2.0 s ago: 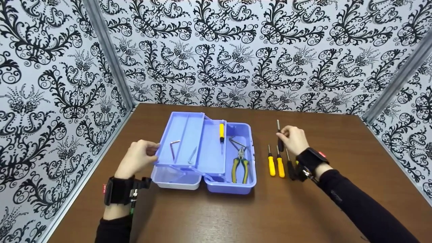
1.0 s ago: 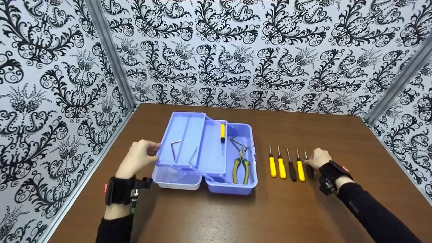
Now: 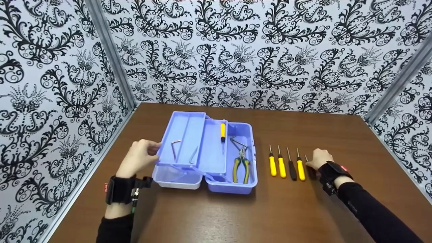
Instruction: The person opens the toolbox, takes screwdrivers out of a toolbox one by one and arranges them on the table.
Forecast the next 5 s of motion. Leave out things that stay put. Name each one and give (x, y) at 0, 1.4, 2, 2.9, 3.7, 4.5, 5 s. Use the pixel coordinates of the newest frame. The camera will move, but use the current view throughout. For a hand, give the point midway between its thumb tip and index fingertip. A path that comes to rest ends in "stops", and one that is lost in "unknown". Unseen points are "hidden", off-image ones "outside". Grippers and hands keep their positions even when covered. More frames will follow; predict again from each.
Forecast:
yellow-handled screwdriver: (223, 136) (223, 136) (223, 136) (217, 138) (216, 142) (246, 133) (278, 141)
right hand: (312, 166) (260, 128) (224, 134) (219, 149) (218, 141) (245, 136) (278, 141)

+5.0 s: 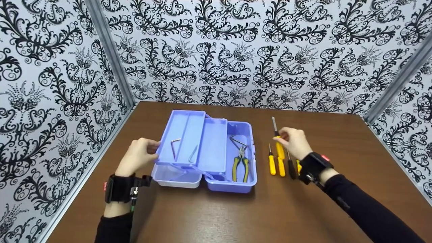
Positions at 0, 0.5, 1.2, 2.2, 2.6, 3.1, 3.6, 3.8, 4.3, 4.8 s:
purple toolbox with white lid and pink handle: (206, 153) (206, 153) (206, 153) (206, 153) (206, 153) (206, 153) (206, 152) (207, 151) (210, 148) (217, 146)
yellow-handled screwdriver: (278, 140) (311, 157) (319, 167) stops
left hand: (160, 152) (159, 152) (160, 152) (159, 152) (159, 149) (156, 163) (160, 172) (160, 167) (166, 143) (185, 137)
right hand: (277, 140) (310, 154) (319, 166) (311, 148) (291, 152) (266, 161) (255, 164) (256, 165) stops

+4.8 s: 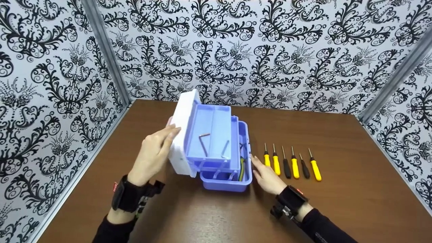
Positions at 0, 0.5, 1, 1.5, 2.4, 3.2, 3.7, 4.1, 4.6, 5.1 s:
purple toolbox with white lid and pink handle: (212, 144) (219, 145) (223, 146) (227, 150) stops
left hand: (180, 135) (204, 142) (227, 154) (245, 168) (246, 169) (246, 170) (246, 169) (235, 161) (237, 159) (250, 163)
right hand: (254, 165) (254, 164) (255, 156) (250, 155) (253, 142) (251, 148) (250, 148) (258, 145) (270, 147) (273, 147)

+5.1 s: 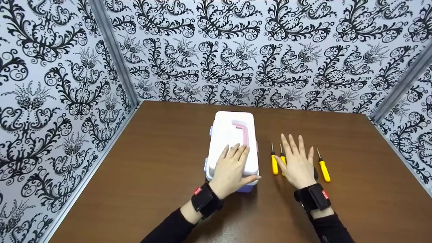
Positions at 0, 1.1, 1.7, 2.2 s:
purple toolbox with white lid and pink handle: (233, 151) (213, 148) (202, 135) (193, 126)
left hand: (255, 163) (218, 165) (188, 145) (172, 126)

